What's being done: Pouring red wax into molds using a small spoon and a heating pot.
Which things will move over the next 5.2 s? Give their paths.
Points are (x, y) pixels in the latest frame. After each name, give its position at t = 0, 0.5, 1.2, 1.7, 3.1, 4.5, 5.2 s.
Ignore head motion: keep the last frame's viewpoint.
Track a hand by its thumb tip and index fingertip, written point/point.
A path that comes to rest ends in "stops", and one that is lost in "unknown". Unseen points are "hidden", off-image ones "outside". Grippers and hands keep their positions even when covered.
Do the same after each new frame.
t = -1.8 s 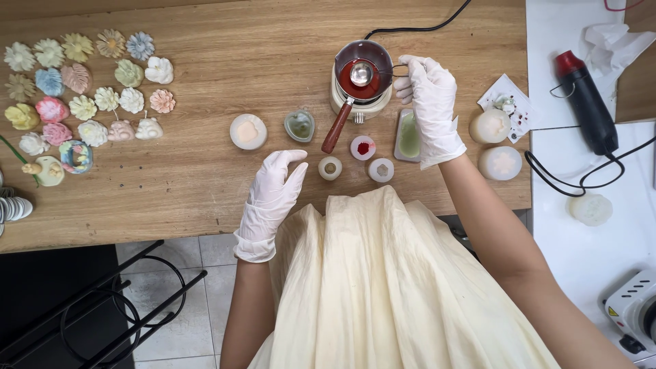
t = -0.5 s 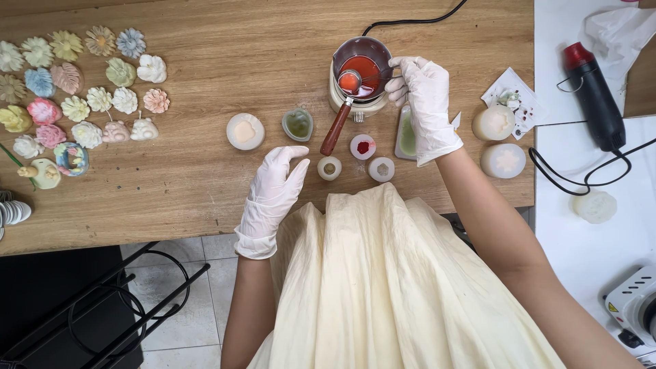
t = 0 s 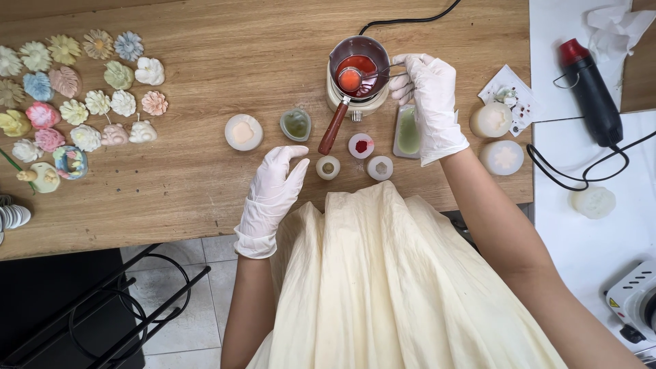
small metal spoon with wire handle: (368, 77) (377, 77) (389, 123) (385, 134) (389, 129) (368, 71) (366, 73)
right hand: (412, 56)/(396, 61) (425, 57)/(408, 63) (430, 108)/(416, 113) (414, 124)/(403, 127) (421, 131)/(411, 126) (402, 52)/(390, 55) (407, 52)/(393, 60)

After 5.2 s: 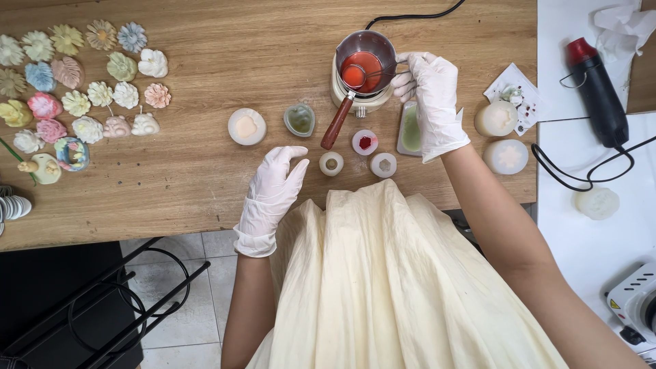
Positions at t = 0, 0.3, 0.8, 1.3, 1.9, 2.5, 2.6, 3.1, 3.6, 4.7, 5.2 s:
small metal spoon with wire handle: (371, 74) (379, 72) (396, 82) (392, 119) (387, 130) (387, 127) (387, 127) (392, 122) (406, 84) (403, 57) (404, 55)
left hand: (306, 163)/(301, 151) (308, 164)/(303, 151) (309, 165)/(306, 153) (312, 168)/(309, 155) (310, 167)/(307, 155) (311, 167)/(307, 156) (311, 167)/(307, 156) (315, 168)/(312, 160) (376, 162)/(380, 144) (391, 150)/(388, 139) (383, 126)/(385, 123)
right hand: (413, 53)/(399, 60) (424, 52)/(409, 58) (453, 64)/(434, 69) (436, 105)/(420, 109) (417, 120)/(406, 122) (404, 127)/(396, 122) (402, 129)/(396, 122) (438, 109)/(423, 113) (466, 66)/(447, 69) (456, 37)/(437, 41) (459, 34)/(439, 39)

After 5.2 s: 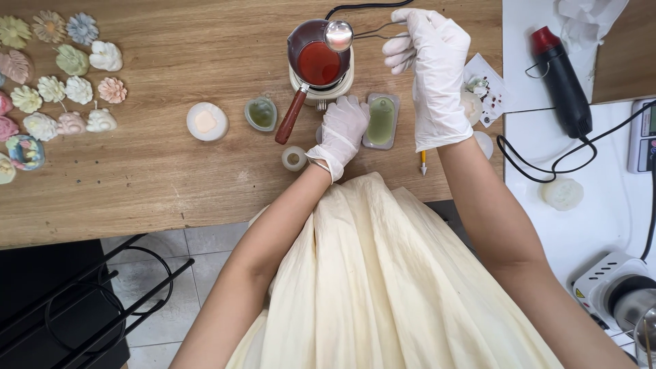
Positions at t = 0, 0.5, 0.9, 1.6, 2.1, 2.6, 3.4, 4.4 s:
small metal spoon with wire handle: (361, 35) (356, 37) (342, 52) (335, 62) (336, 62) (345, 60) (375, 90) (379, 105)
left hand: (353, 114)/(355, 111) (359, 156)/(352, 139) (280, 179)/(276, 163) (271, 177)/(267, 162) stops
right hand: (416, 12)/(397, 18) (404, 14)/(387, 20) (379, 28)/(365, 34) (369, 33)/(356, 41) (378, 32)/(363, 42) (391, 27)/(376, 37) (424, 64)/(409, 72) (416, 89)/(404, 94)

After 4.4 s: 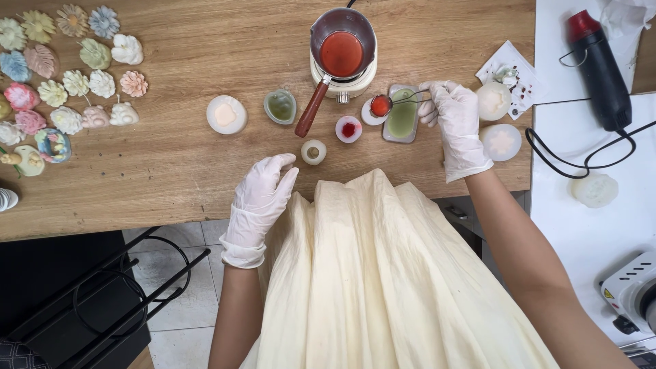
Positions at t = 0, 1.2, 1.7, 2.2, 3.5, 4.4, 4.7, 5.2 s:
small metal spoon with wire handle: (398, 101) (394, 98) (385, 50) (376, 46) (368, 63) (364, 69) (365, 69) (372, 71)
small steel pot with wooden handle: (342, 43) (342, 43) (332, 58) (330, 58) (339, 58) stops
left hand: (295, 171)/(291, 157) (289, 125)/(272, 112) (317, 104)/(324, 117) (317, 106)/(320, 126) (324, 107)/(318, 115) stops
right hand: (435, 84)/(423, 90) (419, 120)/(415, 106) (440, 39)/(425, 37) (422, 28)/(407, 31) (401, 38)/(390, 45) (405, 41)/(391, 51) (410, 40)/(396, 50) (417, 41)/(403, 51)

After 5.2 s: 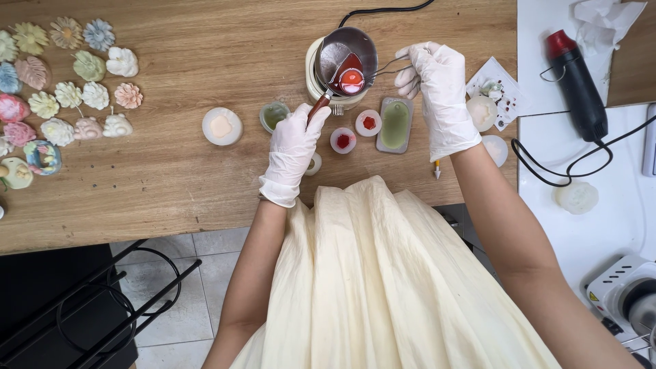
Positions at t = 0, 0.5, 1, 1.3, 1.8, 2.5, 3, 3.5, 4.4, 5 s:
small metal spoon with wire handle: (371, 75) (380, 77) (394, 98) (396, 105) (391, 113) (389, 115) (389, 120) (375, 61) (364, 69) (362, 71)
right hand: (415, 47)/(401, 57) (430, 50)/(414, 58) (443, 75)/(426, 83) (438, 86)/(423, 93) (425, 96)/(413, 102) (401, 120)/(397, 112) (404, 137)/(399, 125) (415, 46)/(403, 47) (398, 44)/(386, 51) (398, 45)/(386, 55)

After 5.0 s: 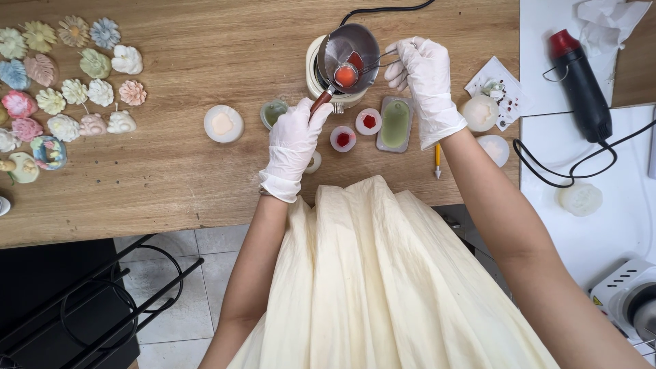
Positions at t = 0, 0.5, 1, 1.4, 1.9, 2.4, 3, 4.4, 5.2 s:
small metal spoon with wire handle: (366, 69) (368, 72) (381, 77) (396, 106) (393, 115) (392, 114) (386, 123) (370, 66) (369, 68)
right hand: (403, 42)/(391, 52) (408, 43)/(396, 54) (428, 50)/(414, 59) (440, 83)/(427, 91) (426, 97)/(415, 104) (406, 111)/(401, 109) (391, 140)/(388, 125) (405, 45)/(391, 50) (404, 46)/(393, 53)

